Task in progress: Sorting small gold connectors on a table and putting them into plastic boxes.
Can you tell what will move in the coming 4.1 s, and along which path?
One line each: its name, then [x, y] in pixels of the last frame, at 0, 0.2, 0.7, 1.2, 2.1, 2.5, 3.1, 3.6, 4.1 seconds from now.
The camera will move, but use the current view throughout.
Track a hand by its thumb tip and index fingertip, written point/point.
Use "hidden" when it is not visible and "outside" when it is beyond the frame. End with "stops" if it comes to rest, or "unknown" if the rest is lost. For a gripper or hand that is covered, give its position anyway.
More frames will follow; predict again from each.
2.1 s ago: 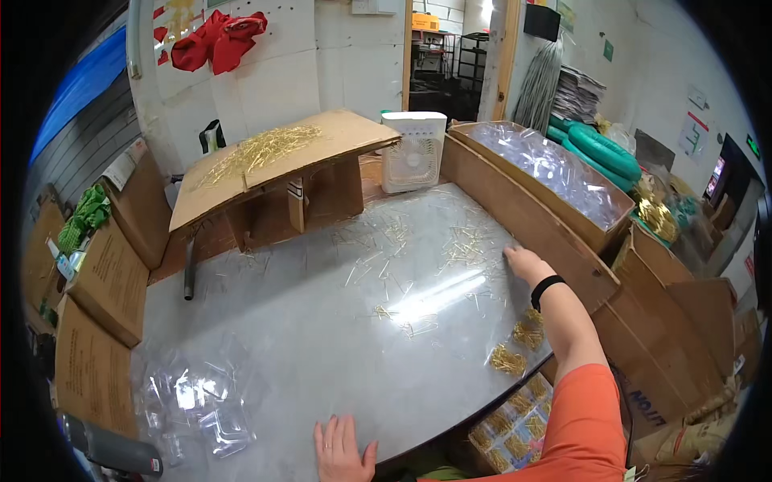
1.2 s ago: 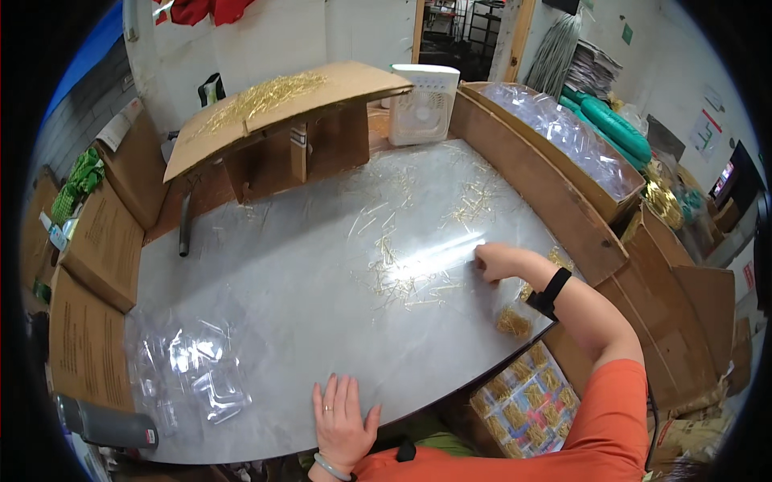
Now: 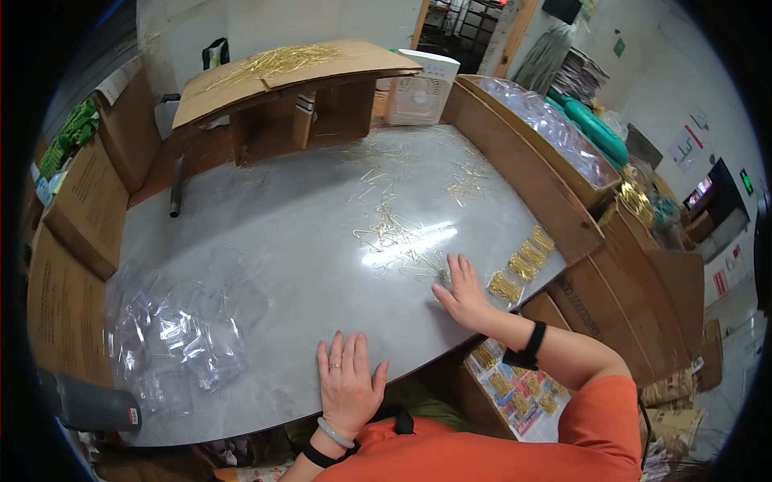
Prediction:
loose pile of gold connectors: [404, 247] [395, 236] [319, 257] stops
left hand: [382, 365]/[358, 337] [383, 364]/[359, 334] [351, 383]/[314, 344] [349, 387]/[313, 355] [330, 390]/[307, 363] [335, 390]/[314, 362] [351, 391]/[318, 358] [351, 375]/[317, 352] [352, 367]/[323, 342]
right hand: [433, 289]/[450, 256] [393, 284]/[410, 248] [451, 165]/[472, 157] [414, 190]/[428, 174] [424, 140]/[439, 136] [394, 187]/[404, 172] [325, 203]/[324, 178] [370, 240]/[364, 214] [360, 359]/[349, 322]

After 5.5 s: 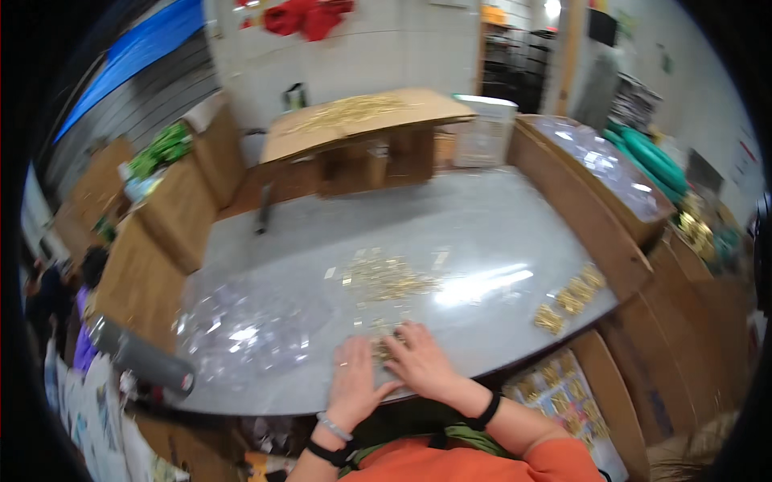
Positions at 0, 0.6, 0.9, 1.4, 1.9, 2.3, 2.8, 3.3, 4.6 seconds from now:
small bunch of gold connectors: [382, 345] [385, 361] [402, 360] [404, 364] [409, 361] [403, 366] [392, 365] [387, 359] [410, 362]
left hand: [398, 382]/[367, 340] [402, 386]/[371, 339] [409, 380]/[385, 338] [403, 383]/[396, 347] [412, 382]/[397, 341] [406, 380]/[396, 342] [395, 385]/[375, 337] [384, 380]/[368, 344] [413, 379]/[403, 341]
right hand: [389, 363]/[388, 336] [403, 374]/[397, 349] [424, 375]/[425, 346] [407, 384]/[398, 338] [435, 366]/[421, 342] [415, 377]/[405, 342] [407, 386]/[400, 344] [411, 375]/[400, 354] [425, 371]/[421, 340]

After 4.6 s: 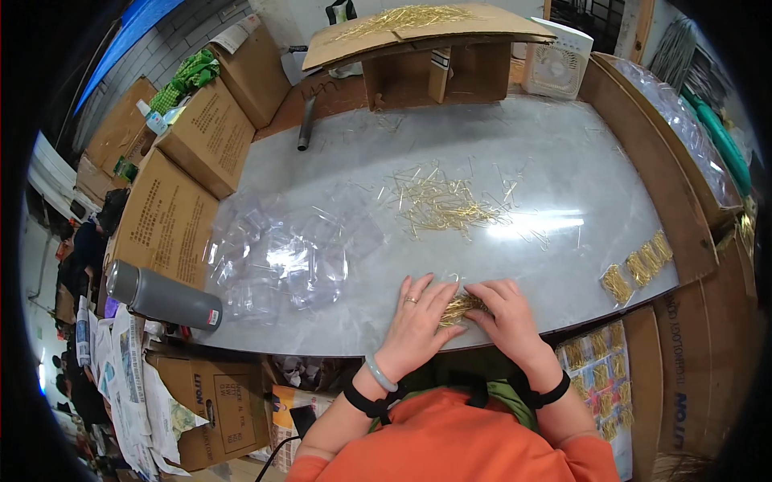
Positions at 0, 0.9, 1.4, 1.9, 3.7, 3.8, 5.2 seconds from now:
small bunch of gold connectors: [457, 308] [450, 308] [458, 302] [447, 305] [431, 310] [432, 310] [457, 290]
left hand: [458, 328]/[452, 283] [451, 325]/[445, 284] [454, 319]/[452, 283] [450, 324]/[440, 277] [421, 335]/[415, 279] [420, 333]/[414, 279] [401, 285]/[391, 250]
right hand: [472, 320]/[474, 285] [474, 313]/[468, 277] [468, 313]/[472, 286] [457, 328]/[464, 279] [450, 322]/[443, 297] [450, 322]/[444, 297] [476, 302]/[468, 273]

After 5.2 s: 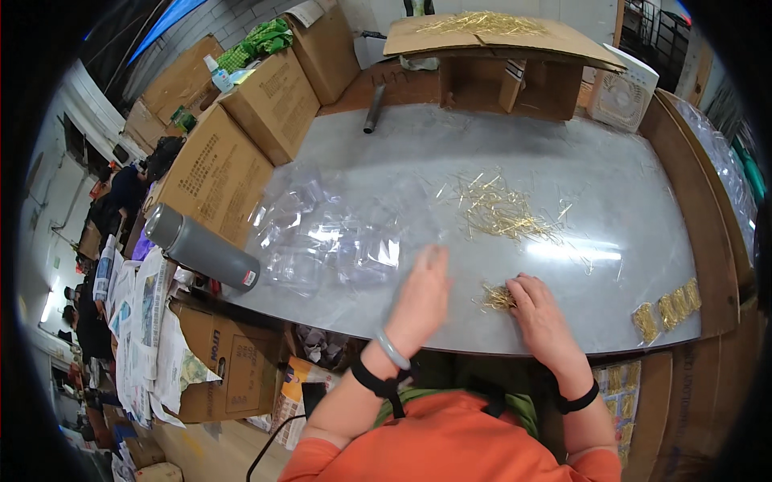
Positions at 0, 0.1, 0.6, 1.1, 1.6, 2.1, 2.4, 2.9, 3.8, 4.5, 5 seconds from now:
small bunch of gold connectors: [498, 296] [497, 296] [493, 316] [498, 315] [501, 315] [480, 332] [444, 395] [476, 306] [487, 310] [488, 311] [480, 314]
clear plastic box: [417, 217] [416, 220] [465, 296] [443, 301] [446, 302] [468, 380] [446, 401] [478, 309] [494, 307] stops
left hand: [445, 281]/[442, 246] [426, 263]/[419, 234] [478, 303]/[478, 293] [430, 322]/[425, 302] [428, 304]/[422, 301] [448, 363]/[454, 365] [439, 370]/[453, 369] [485, 313]/[471, 270] [486, 334]/[485, 285] stops
right hand: [513, 312]/[512, 282] [512, 312]/[512, 281] [506, 323]/[497, 297] [511, 326]/[507, 291] [512, 322]/[512, 298] [489, 340]/[484, 315] [460, 399]/[447, 379] [484, 313]/[484, 282] [525, 318]/[524, 305] [523, 325]/[524, 311] [495, 321]/[493, 308]

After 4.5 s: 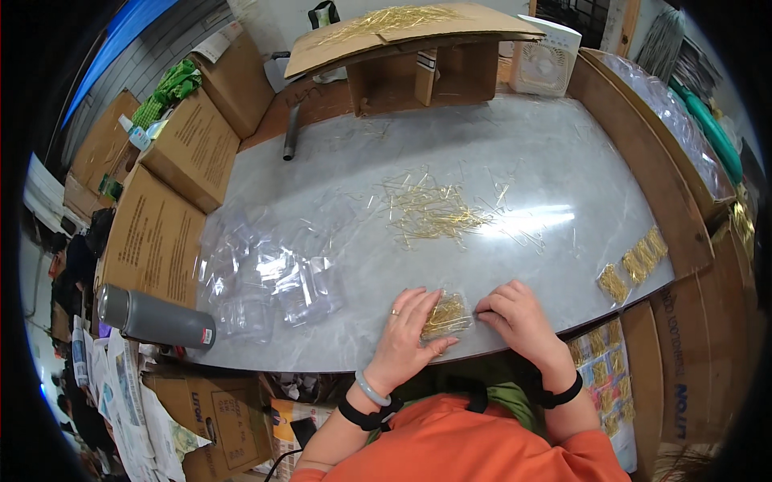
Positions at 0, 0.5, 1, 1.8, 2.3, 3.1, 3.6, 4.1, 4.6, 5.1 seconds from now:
small bunch of gold connectors: [445, 316] [437, 322] [446, 318] [446, 320] [446, 321] [446, 322] [442, 325] [463, 301] [462, 303] [462, 308]
clear plastic box: [448, 315] [441, 321] [449, 318] [448, 319] [447, 319] [447, 322] [444, 325] [464, 298] [462, 303] [461, 306]
left hand: [451, 340]/[437, 291] [450, 340]/[440, 292] [451, 340]/[439, 293] [451, 338]/[436, 294] [453, 339]/[440, 296] [451, 338]/[441, 298] [452, 340]/[438, 294] [438, 320]/[422, 285] [461, 330]/[439, 293] [466, 332]/[450, 297]
right hand: [486, 320]/[483, 307] [454, 327]/[447, 315] [474, 309]/[474, 302] [464, 293]/[464, 287] [475, 323]/[478, 311] [469, 327]/[466, 316] [461, 307]/[458, 291] [497, 291]/[502, 291] [462, 338]/[467, 337] [484, 280]/[479, 266]

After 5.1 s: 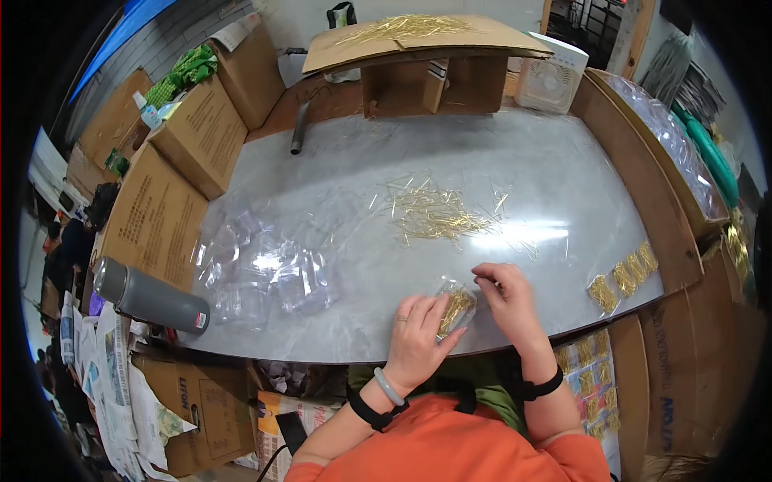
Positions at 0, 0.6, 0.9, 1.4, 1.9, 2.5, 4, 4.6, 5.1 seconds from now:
small bunch of gold connectors: [456, 307] [454, 317] [456, 312] [459, 313] [459, 317] stops
right hand: [478, 281]/[475, 268] [470, 289]/[467, 281] [495, 282]/[496, 276] [498, 278]/[498, 277] [480, 311]/[485, 293] [497, 318]/[483, 301] [468, 304]/[471, 301] [472, 315]/[476, 304] [481, 321]/[487, 305]

